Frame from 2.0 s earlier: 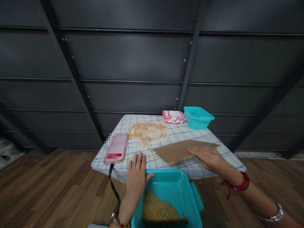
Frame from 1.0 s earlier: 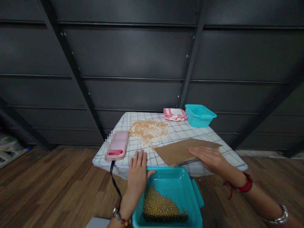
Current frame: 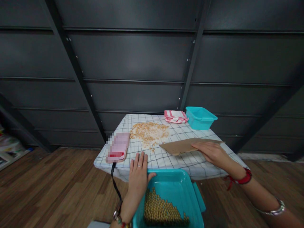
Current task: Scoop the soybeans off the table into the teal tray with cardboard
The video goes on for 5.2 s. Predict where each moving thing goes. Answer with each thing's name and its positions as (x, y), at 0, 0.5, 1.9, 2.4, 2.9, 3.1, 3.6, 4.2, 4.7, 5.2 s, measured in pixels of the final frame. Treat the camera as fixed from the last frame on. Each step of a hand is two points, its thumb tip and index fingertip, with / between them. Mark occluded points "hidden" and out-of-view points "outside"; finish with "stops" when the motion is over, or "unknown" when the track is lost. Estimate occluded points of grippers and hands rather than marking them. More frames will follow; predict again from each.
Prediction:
brown cardboard sheet: (188, 146) (190, 145) (182, 150) (178, 147) (180, 145) (177, 146) (182, 156) (178, 150) (183, 151) (179, 155)
right hand: (203, 148)/(191, 146) (203, 148)/(191, 147) (197, 151)/(186, 150) (191, 149)/(180, 147) (194, 149)/(183, 146) (190, 148)/(179, 147) (200, 158)/(186, 157) (194, 152)/(182, 150) (201, 153)/(188, 150) (196, 156)/(184, 155)

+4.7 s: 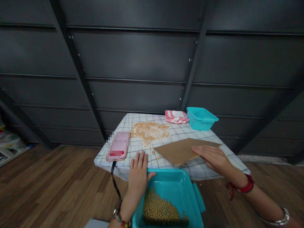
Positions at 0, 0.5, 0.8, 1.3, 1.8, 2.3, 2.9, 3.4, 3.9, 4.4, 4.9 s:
brown cardboard sheet: (185, 151) (181, 155) (184, 158) (185, 160) (197, 150) (196, 161) (207, 156) (196, 166) (201, 183) (193, 161) (189, 167)
right hand: (203, 153)/(190, 151) (198, 157)/(186, 155) (204, 160)/(191, 157) (205, 162)/(192, 160) (215, 156)/(202, 152) (216, 167)/(201, 164) (227, 166)/(211, 159) (213, 176)/(199, 170) (227, 197)/(210, 188) (211, 168)/(197, 164) (207, 172)/(195, 168)

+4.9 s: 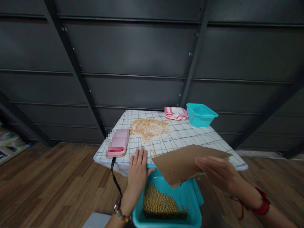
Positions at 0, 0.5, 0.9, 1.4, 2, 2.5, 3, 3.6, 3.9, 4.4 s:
brown cardboard sheet: (188, 163) (188, 164) (190, 159) (190, 161) (187, 154) (193, 141) (201, 142) (198, 143) (203, 142) (206, 145)
right hand: (206, 167)/(194, 164) (208, 173)/(194, 167) (210, 165)/(197, 161) (211, 166)/(198, 161) (203, 157)/(191, 156) (207, 144)/(197, 142) (215, 145)/(205, 143) (212, 145)/(202, 144) (215, 145)/(206, 143) (223, 149)/(212, 147)

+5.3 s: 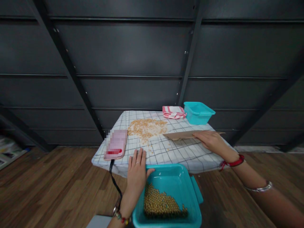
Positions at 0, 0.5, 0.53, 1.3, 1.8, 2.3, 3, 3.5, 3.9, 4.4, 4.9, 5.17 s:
brown cardboard sheet: (190, 135) (198, 142) (198, 142) (193, 174) (177, 142) (174, 148) (177, 150) (176, 153) (176, 152) (178, 156) (175, 155) (179, 158)
right hand: (201, 136)/(193, 136) (211, 144)/(201, 144) (211, 145)/(201, 145) (219, 172)/(202, 171) (188, 143)/(180, 143) (185, 148)/(178, 149) (195, 149)/(185, 150) (192, 150)/(183, 152) (190, 150)/(182, 152) (195, 156)/(185, 157) (191, 153)/(182, 155) (196, 157)/(186, 158)

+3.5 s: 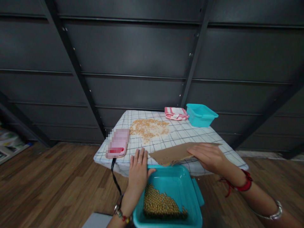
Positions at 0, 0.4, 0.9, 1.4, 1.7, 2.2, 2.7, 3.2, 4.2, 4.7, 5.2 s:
brown cardboard sheet: (181, 153) (181, 152) (183, 157) (180, 156) (184, 159) (185, 156) (191, 165) (186, 158) (179, 159) (180, 156) (182, 146)
right hand: (197, 152)/(188, 153) (196, 151)/(186, 153) (200, 157)/(190, 158) (196, 154)/(187, 156) (201, 158)/(191, 159) (201, 155)/(191, 157) (211, 163)/(199, 165) (202, 158)/(192, 159) (193, 160)/(185, 161) (193, 159)/(185, 158) (193, 152)/(183, 150)

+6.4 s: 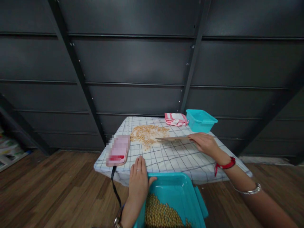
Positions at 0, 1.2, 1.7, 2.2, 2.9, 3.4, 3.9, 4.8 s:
brown cardboard sheet: (181, 138) (167, 128) (166, 130) (163, 129) (167, 131) (168, 132) (169, 132) (172, 132)
right hand: (192, 138)/(187, 138) (177, 126)/(170, 126) (175, 128)/(170, 128) (171, 127)/(166, 129) (176, 129)/(168, 129) (176, 131)/(168, 129) (177, 131)/(170, 129) (179, 130)/(174, 128)

